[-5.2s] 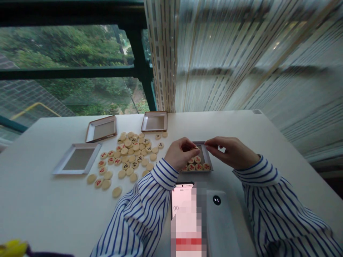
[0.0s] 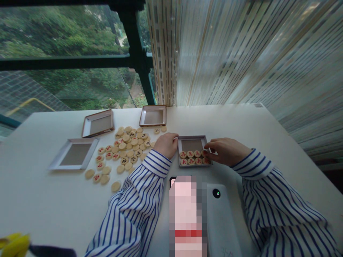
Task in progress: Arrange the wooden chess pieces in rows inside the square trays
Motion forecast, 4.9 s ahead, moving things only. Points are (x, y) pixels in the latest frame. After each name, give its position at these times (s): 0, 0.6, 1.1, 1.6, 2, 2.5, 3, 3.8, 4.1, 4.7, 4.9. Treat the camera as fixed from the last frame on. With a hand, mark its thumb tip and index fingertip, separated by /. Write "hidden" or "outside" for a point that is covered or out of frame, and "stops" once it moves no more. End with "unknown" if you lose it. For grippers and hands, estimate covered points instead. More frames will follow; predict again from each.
left hand: (177, 139)/(179, 136) (177, 139)/(179, 136) (178, 139)/(179, 136) (177, 139)/(179, 136) (178, 139)/(180, 136) (178, 139)/(179, 136) (177, 138)/(179, 135) (180, 134)/(182, 131) (184, 142)/(186, 139) (156, 148)/(158, 143) (158, 146)/(158, 140)
right hand: (206, 153)/(205, 152) (206, 153)/(204, 152) (206, 153)/(205, 154) (206, 153)/(204, 154) (207, 153)/(205, 154) (206, 153)/(205, 154) (207, 152)/(204, 149) (215, 143)/(208, 141) (215, 144)/(207, 141) (212, 143)/(205, 141) (206, 143)/(200, 142)

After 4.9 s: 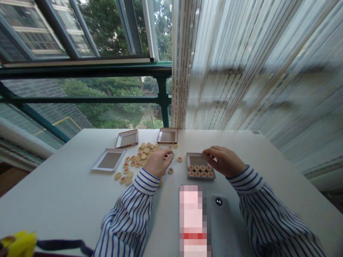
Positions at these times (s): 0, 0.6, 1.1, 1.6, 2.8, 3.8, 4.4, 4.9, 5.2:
round wooden chess piece with red character: (180, 159) (180, 159) (181, 160) hidden (196, 152) hidden (203, 156) stops
left hand: (172, 156)/(173, 153) (180, 156)/(180, 151) (181, 160)/(181, 159) (180, 160)/(180, 160) (200, 156)/(198, 152) (201, 156)/(203, 155) (203, 157)/(204, 157) (203, 158)/(201, 154) (203, 158)/(201, 155)
right hand: (208, 156)/(204, 156) (203, 151)/(200, 151) (201, 154)/(198, 155) (201, 155)/(198, 154) (213, 153)/(208, 151) (209, 157)/(205, 156) (207, 159)/(203, 158) stops

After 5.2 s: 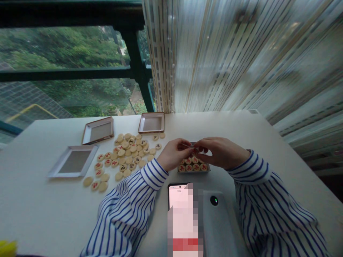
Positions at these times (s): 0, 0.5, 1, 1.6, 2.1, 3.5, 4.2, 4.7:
left hand: (196, 150)/(193, 146) (190, 147)/(189, 143) (178, 143)/(179, 140) (176, 145)/(178, 142) (176, 145)/(179, 144) stops
right hand: (198, 154)/(194, 150) (200, 154)/(196, 152) (201, 155)/(198, 154) stops

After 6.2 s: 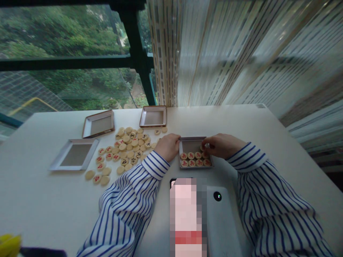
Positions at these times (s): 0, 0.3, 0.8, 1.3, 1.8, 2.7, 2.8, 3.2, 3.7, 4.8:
left hand: (179, 141)/(181, 140) (179, 141)/(181, 140) (179, 141)/(181, 139) (178, 140)/(181, 136) (175, 144)/(178, 137) (165, 180)/(168, 172) (165, 180)/(168, 173) (164, 180)/(167, 173) (153, 186)/(156, 179) (83, 188)/(85, 179)
right hand: (208, 149)/(203, 148) (207, 149)/(203, 147) (208, 149)/(203, 146) (210, 146)/(204, 142) (216, 152)/(211, 149) (217, 161)/(213, 158) (217, 161)/(212, 158) (216, 161)/(212, 158) (209, 163)/(205, 156) (144, 167)/(141, 166)

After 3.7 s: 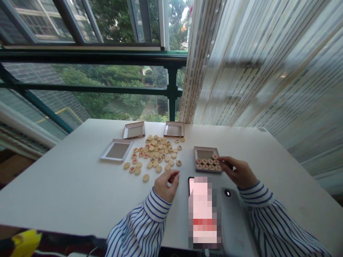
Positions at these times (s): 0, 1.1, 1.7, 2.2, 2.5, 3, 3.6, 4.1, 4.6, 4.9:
round wooden chess piece with red character: (132, 169) (132, 169) (132, 169) (132, 169) (133, 170) (130, 169) (132, 167) (142, 166) (154, 166) (159, 166)
left hand: (178, 176)/(180, 173) (129, 170)/(128, 166) (133, 170)/(132, 164) (134, 170)/(134, 164) (134, 171)/(134, 164) (131, 170)/(132, 163) (134, 169)/(133, 161) (142, 168)/(142, 160) (154, 168)/(154, 159) (160, 168)/(160, 159)
right hand: (221, 164)/(217, 160) (173, 161)/(170, 161) (156, 165)/(153, 165) (150, 168)/(148, 168) (150, 168)/(148, 169) (152, 168)/(150, 168) (157, 166)/(155, 166) (164, 166)/(161, 165) (175, 165)/(171, 163) (182, 164)/(177, 163)

